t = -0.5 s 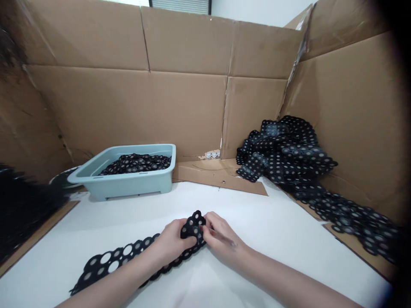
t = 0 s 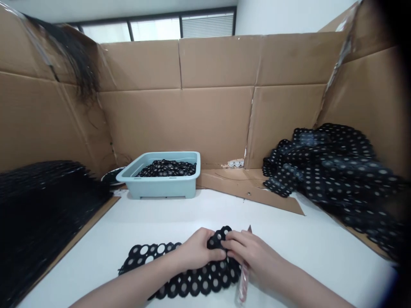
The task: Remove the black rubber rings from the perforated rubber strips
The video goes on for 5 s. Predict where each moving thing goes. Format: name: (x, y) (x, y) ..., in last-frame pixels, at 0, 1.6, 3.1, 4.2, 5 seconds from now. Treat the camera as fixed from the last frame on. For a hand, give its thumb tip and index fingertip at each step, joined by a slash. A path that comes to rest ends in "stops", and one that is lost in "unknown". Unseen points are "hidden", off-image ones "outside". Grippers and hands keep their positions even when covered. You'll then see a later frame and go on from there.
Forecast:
black perforated rubber strip: (183, 278) (169, 247) (180, 252) (185, 267) (198, 269)
red plastic-wrapped craft knife: (244, 272) hidden (247, 246) (260, 240) (233, 260)
left hand: (227, 255)/(224, 253) (194, 219)/(203, 217) (203, 224)/(206, 223) (213, 253)/(214, 248) (215, 256)/(210, 250)

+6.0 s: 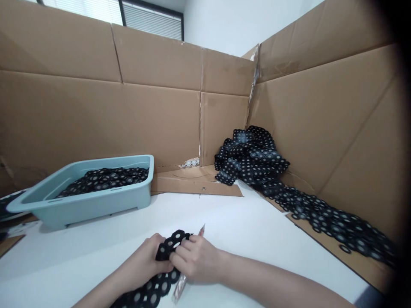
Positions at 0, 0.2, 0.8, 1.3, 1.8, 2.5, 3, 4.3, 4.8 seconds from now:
black perforated rubber strip: (156, 284) (160, 280) (155, 278) (137, 287) (135, 291) (125, 296) (124, 299) outside (141, 302)
red plastic-wrapped craft knife: (187, 269) (231, 245) (312, 201) (267, 189) (207, 231) (210, 235) (206, 241) hidden hidden
right hand: (175, 267)/(177, 263) (201, 220)/(195, 222) (299, 193)/(302, 192) (252, 176)/(239, 186) (193, 238)/(198, 229) (196, 228)/(190, 229) (190, 239)/(193, 246) (195, 222)/(198, 231) unknown

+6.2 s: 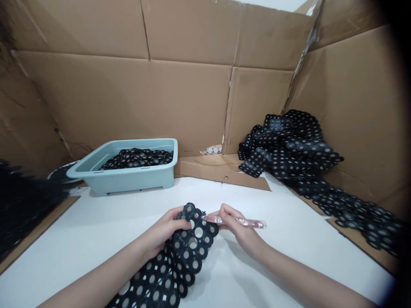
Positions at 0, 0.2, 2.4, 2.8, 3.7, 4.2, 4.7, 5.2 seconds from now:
black perforated rubber strip: (167, 267) (169, 266) (180, 284) (198, 258) (200, 248) (189, 250) (199, 244) (199, 245)
red plastic-wrapped craft knife: (234, 222) (232, 225) hidden (233, 213) (237, 216) (189, 209) (171, 237) (164, 250)
left hand: (194, 225)/(198, 218) (195, 217)/(197, 216) (202, 237)/(210, 234) (199, 277)/(196, 240) (144, 239)/(145, 239) (140, 235)/(143, 234) (140, 238)/(143, 232) (136, 250)/(139, 233)
right hand: (221, 209)/(222, 223) (219, 212)/(218, 224) (236, 206)/(234, 200) (226, 212)/(231, 217) (233, 213)/(240, 220) (171, 206)/(167, 214) (159, 230)/(160, 245) (150, 245)/(151, 255)

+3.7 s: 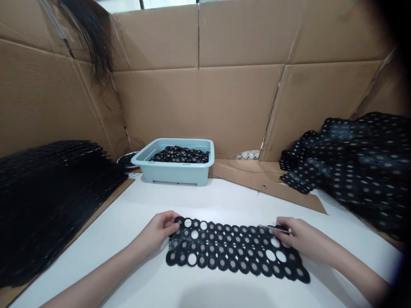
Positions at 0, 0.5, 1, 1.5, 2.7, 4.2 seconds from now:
black perforated rubber strip: (234, 249) (224, 247) (235, 245) (234, 245) (234, 245) (217, 245)
red plastic-wrapped craft knife: (277, 229) (234, 207) (207, 229) (201, 239) (201, 250) (208, 232)
left hand: (184, 224)/(184, 224) (181, 219)/(183, 220) (181, 222)/(182, 218) (178, 231)/(179, 218) (165, 254)/(179, 223) (174, 228)/(174, 225)
right hand: (273, 225)/(281, 235) (217, 199)/(211, 206) (197, 220)/(197, 233) (190, 231)/(190, 240) (187, 244)/(188, 254) (198, 228)/(195, 235)

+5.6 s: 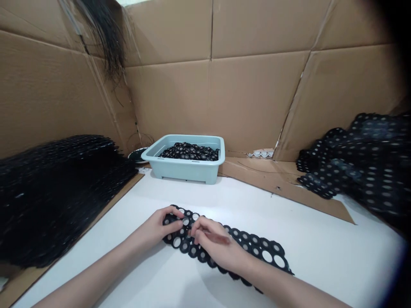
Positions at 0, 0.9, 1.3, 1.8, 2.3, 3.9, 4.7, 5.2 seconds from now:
black perforated rubber strip: (228, 243) (213, 254) (214, 253) (217, 249) (212, 246) hidden (223, 232) (221, 228)
red plastic-wrapped craft knife: (211, 236) (212, 230) (208, 232) (207, 234) (218, 229) (219, 225) (221, 231) (211, 239)
left hand: (184, 222)/(183, 220) (183, 218)/(183, 221) (183, 218)/(184, 223) (184, 227)/(181, 225) (180, 210)/(179, 220) unknown
right hand: (199, 230)/(195, 237) (203, 226)/(204, 226) (201, 228)/(199, 227) (200, 229)/(199, 229) (206, 227)/(207, 226) (209, 224)/(208, 220) (209, 230)/(207, 226) (204, 235)/(201, 232)

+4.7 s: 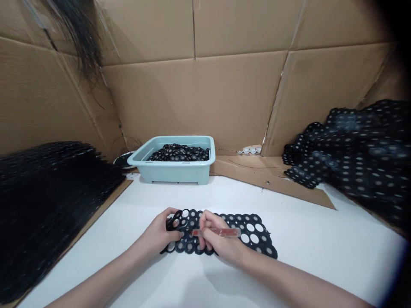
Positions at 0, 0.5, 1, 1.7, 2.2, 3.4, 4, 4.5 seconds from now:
black perforated rubber strip: (218, 234) (216, 230) (214, 230) (213, 229) (215, 227) (213, 227) (209, 228) (208, 228)
red plastic-wrapped craft knife: (216, 233) (207, 243) (214, 234) (213, 236) (207, 254) (207, 244) (213, 234) (212, 237)
left hand: (180, 234)/(182, 215) (182, 240)/(183, 224) (174, 236)/(179, 211) (176, 241)/(183, 217) (178, 242)/(181, 219) (183, 247)/(182, 249) (182, 232)/(176, 235) (183, 230)/(176, 233)
right hand: (204, 233)/(201, 230) (199, 239)/(195, 237) (203, 234)/(202, 231) (201, 236)/(199, 234) (198, 248)/(193, 246) (201, 243)/(196, 241) (199, 231)/(197, 231) (201, 236)/(198, 236)

